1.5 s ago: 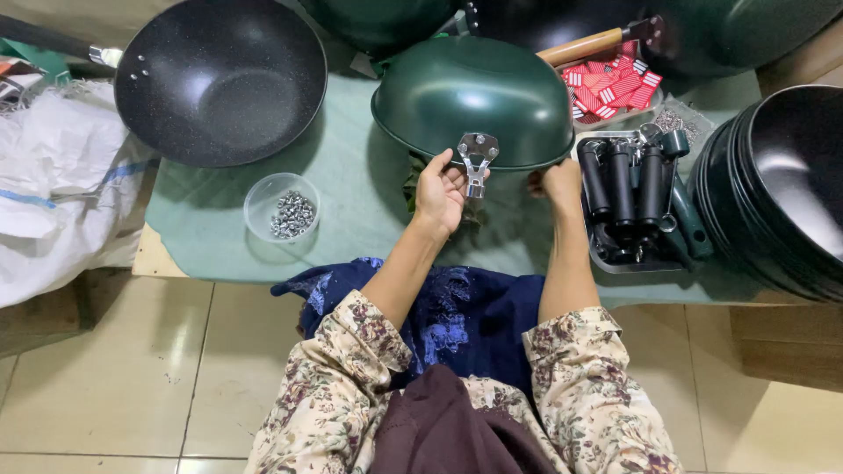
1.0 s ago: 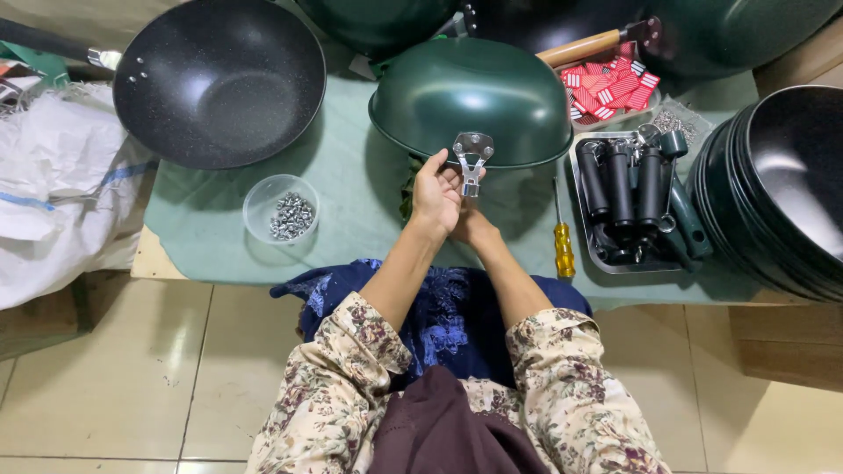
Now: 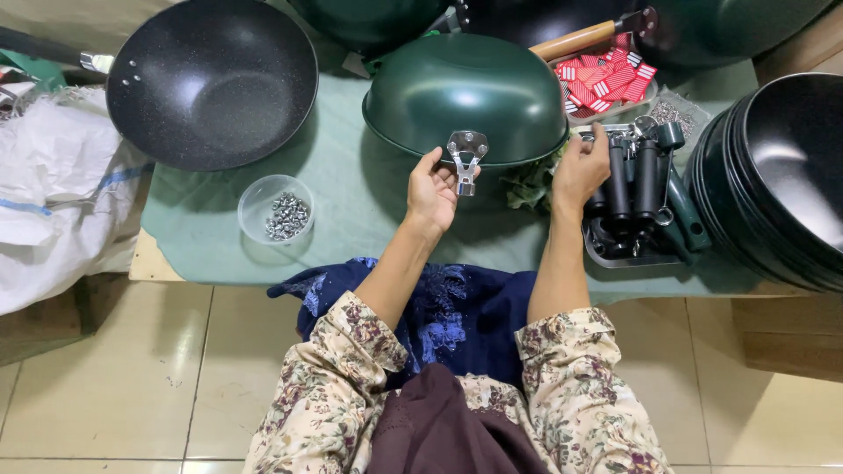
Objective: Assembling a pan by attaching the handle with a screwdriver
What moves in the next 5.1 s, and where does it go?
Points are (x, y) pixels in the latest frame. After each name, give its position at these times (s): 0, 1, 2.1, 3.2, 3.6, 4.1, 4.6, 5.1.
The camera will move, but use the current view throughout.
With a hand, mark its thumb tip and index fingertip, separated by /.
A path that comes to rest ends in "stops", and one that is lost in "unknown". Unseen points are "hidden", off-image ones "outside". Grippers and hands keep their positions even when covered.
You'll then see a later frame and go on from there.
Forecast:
green wok with black interior and metal handle bracket: (465, 99) (472, 114) (468, 73) (465, 92) (451, 93) (450, 100) (471, 130) (472, 148)
green patterned cloth: (529, 188) (529, 188) (516, 170) (528, 171) (538, 158) (561, 155) hidden hidden
left hand: (440, 148)/(449, 157) (373, 179)/(363, 119) (369, 144)/(367, 86) (371, 151)/(360, 114) (371, 163)/(361, 132) (381, 173)/(374, 167) (405, 194)/(397, 190) (410, 205)/(405, 204)
right hand: (578, 137)/(596, 123) (570, 123)/(558, 130) (522, 150)/(525, 142) (529, 165)/(526, 155) (529, 171)/(523, 168) (538, 159)/(537, 154) (559, 147)/(565, 138) (564, 150)/(570, 139)

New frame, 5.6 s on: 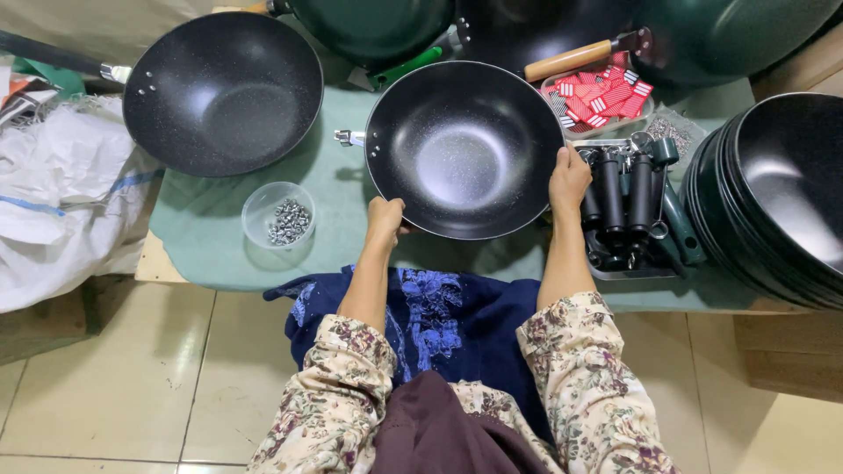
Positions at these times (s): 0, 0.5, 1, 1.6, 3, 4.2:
yellow-handled screwdriver: (551, 238) (551, 238) (551, 238) (547, 236) (520, 203) (442, 130)
left hand: (405, 204)/(402, 206) (441, 204)/(433, 231) (495, 256)/(505, 242) (542, 234)/(542, 226) (465, 234)/(470, 229) (442, 237)/(452, 233)
right hand: (564, 145)/(565, 138) (561, 144)/(563, 136) (561, 176)/(563, 167) (542, 259)/(550, 234) (555, 220)/(553, 202) (485, 125)/(483, 121)

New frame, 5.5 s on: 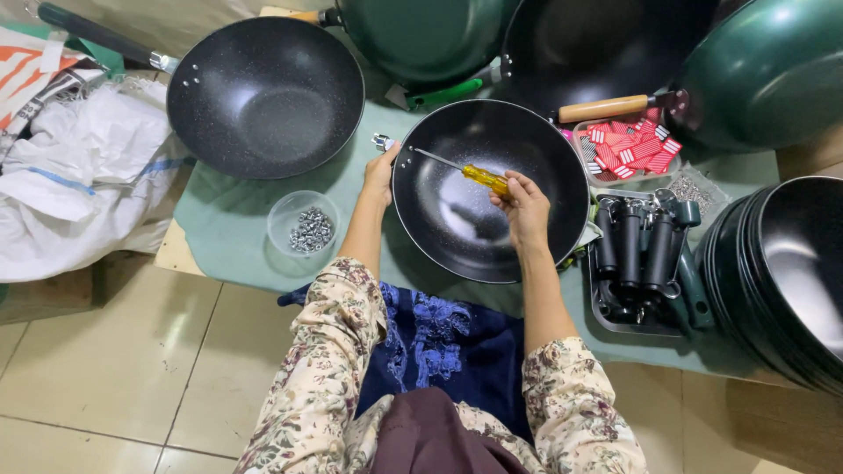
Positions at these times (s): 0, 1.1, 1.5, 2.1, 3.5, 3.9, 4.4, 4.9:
right hand: (511, 180)/(509, 173) (516, 180)/(514, 174) (510, 181)/(508, 175) (509, 181)/(508, 175) (505, 185)/(505, 174) (509, 184)/(506, 175) (512, 182)/(506, 177) (501, 197)/(504, 173)

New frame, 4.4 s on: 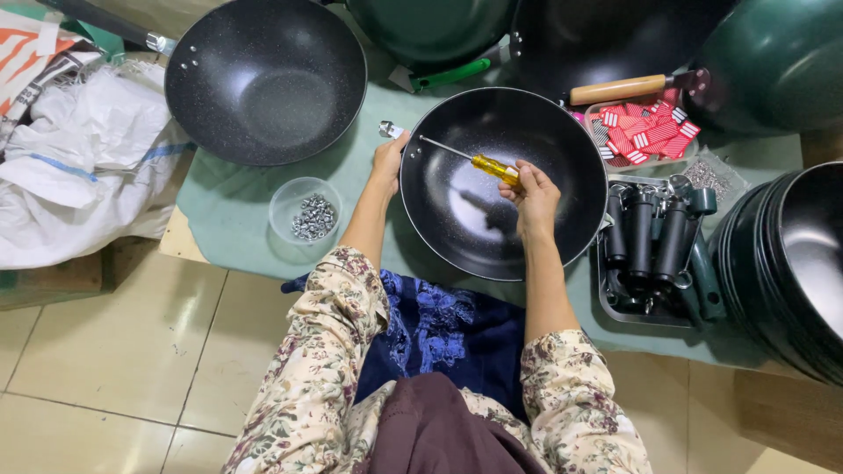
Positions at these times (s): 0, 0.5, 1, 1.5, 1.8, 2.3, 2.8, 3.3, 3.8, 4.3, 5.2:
right hand: (525, 167)/(519, 162) (514, 183)/(517, 158) (518, 173)/(520, 161) (524, 168)/(524, 163) stops

